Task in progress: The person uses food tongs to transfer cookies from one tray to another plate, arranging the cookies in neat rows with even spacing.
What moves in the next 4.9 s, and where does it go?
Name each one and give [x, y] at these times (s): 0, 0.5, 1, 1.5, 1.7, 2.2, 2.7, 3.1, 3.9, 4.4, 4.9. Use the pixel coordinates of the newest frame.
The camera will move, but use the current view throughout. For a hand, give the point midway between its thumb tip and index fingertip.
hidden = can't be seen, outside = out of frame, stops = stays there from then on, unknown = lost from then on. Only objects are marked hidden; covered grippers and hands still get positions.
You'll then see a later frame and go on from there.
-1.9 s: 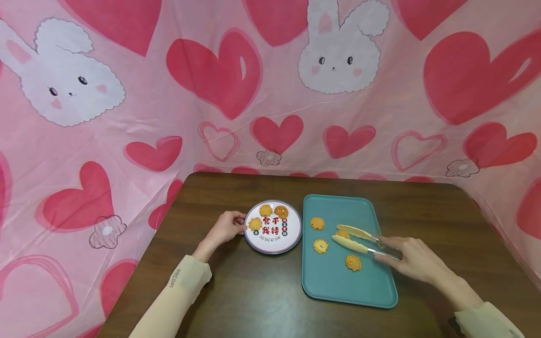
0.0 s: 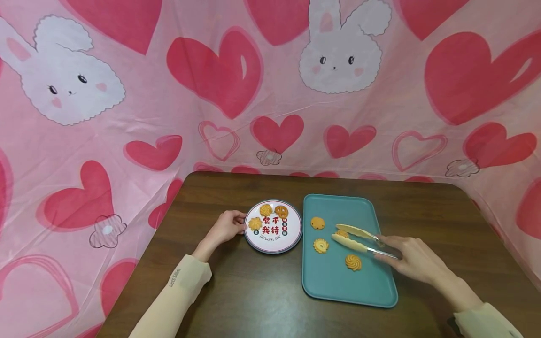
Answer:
metal tongs with yellow tips: [369, 242] [365, 239] [354, 236] [339, 225] [332, 223] [338, 225] [342, 229] [342, 231] [342, 231] [332, 224] [310, 219]
golden swirl cookie: [341, 234] [338, 232] [329, 230] [314, 229] [312, 228] [312, 228] [312, 226] [312, 227] [312, 226] [303, 220] [282, 216]
right hand: [378, 250] [374, 245] [365, 243] [348, 232] [341, 229] [346, 232] [350, 235] [350, 236] [349, 237] [340, 229] [317, 224]

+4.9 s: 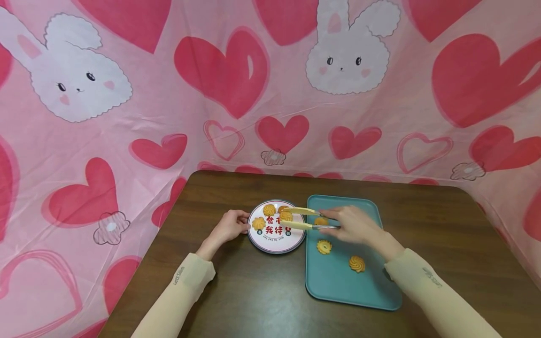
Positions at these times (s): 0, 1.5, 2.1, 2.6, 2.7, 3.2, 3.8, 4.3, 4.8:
metal tongs with yellow tips: [314, 220] [304, 223] [330, 218] [346, 224] [347, 225] [349, 230] [349, 231] [349, 230] [346, 225]
golden swirl cookie: [286, 217] [275, 224] stops
right hand: [321, 225] [310, 227] [335, 222] [352, 229] [354, 230] [355, 235] [356, 236] [356, 235] [354, 231]

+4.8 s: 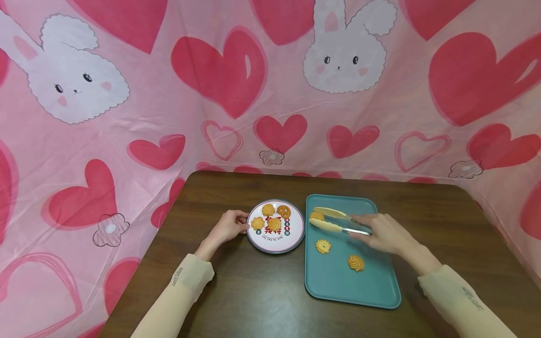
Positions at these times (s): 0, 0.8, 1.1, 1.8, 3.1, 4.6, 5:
metal tongs with yellow tips: [345, 223] [323, 222] [320, 225] [319, 226] [338, 228] [356, 253] [356, 253]
golden round cookie: [317, 217] [296, 219] [294, 222] [293, 223] stops
right hand: [352, 229] [329, 228] [327, 230] [326, 230] [345, 233] [363, 259] [364, 259]

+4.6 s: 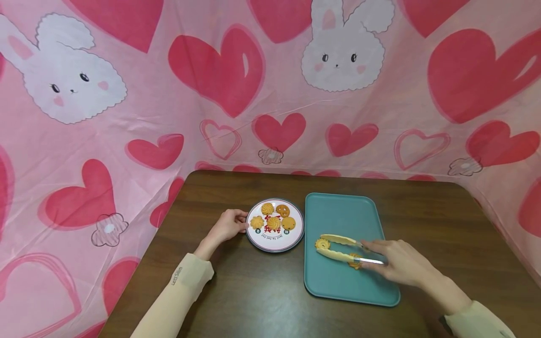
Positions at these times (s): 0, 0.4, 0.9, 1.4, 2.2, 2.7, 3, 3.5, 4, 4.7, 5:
metal tongs with yellow tips: [355, 252] [355, 252] [353, 247] [332, 233] [298, 235] [292, 238] [292, 238] [294, 237] [316, 233] [363, 251] [372, 259]
pale yellow ring cookie: [322, 244] [322, 244] [321, 240] [301, 230] [270, 235] [265, 238] stops
right hand: [362, 257] [363, 257] [362, 252] [341, 240] [304, 241] [296, 242] [296, 242] [299, 241] [323, 238] [371, 257] [382, 268]

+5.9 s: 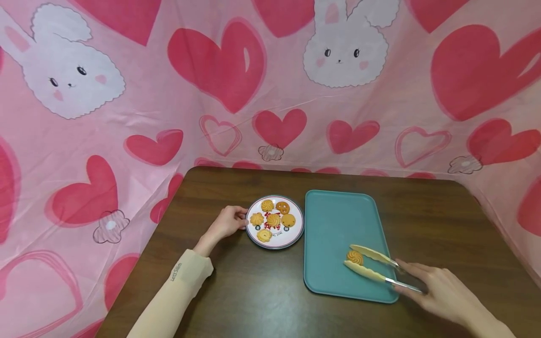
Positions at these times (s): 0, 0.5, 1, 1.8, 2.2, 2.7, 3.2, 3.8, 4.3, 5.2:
metal tongs with yellow tips: [387, 269] [387, 269] [386, 267] [353, 245] [330, 235] [310, 232] [306, 234] [307, 234] [314, 229] [372, 214]
golden brown ridged cookie: [355, 257] [354, 257] [353, 256] [323, 239] [301, 232] [285, 231] [281, 234] stops
right hand: [398, 280] [399, 279] [397, 277] [362, 252] [337, 241] [318, 238] [312, 240] [313, 240] [321, 235] [380, 220]

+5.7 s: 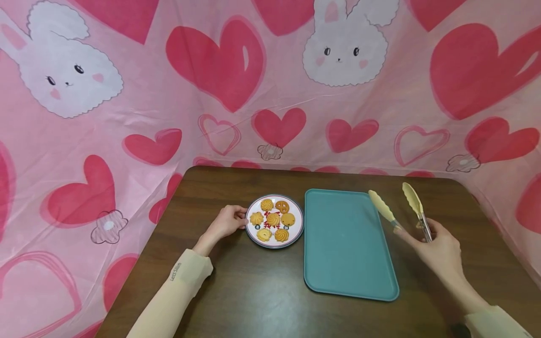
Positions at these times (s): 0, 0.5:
metal tongs with yellow tips: [409, 220] [416, 232]
right hand: [413, 228] [427, 241]

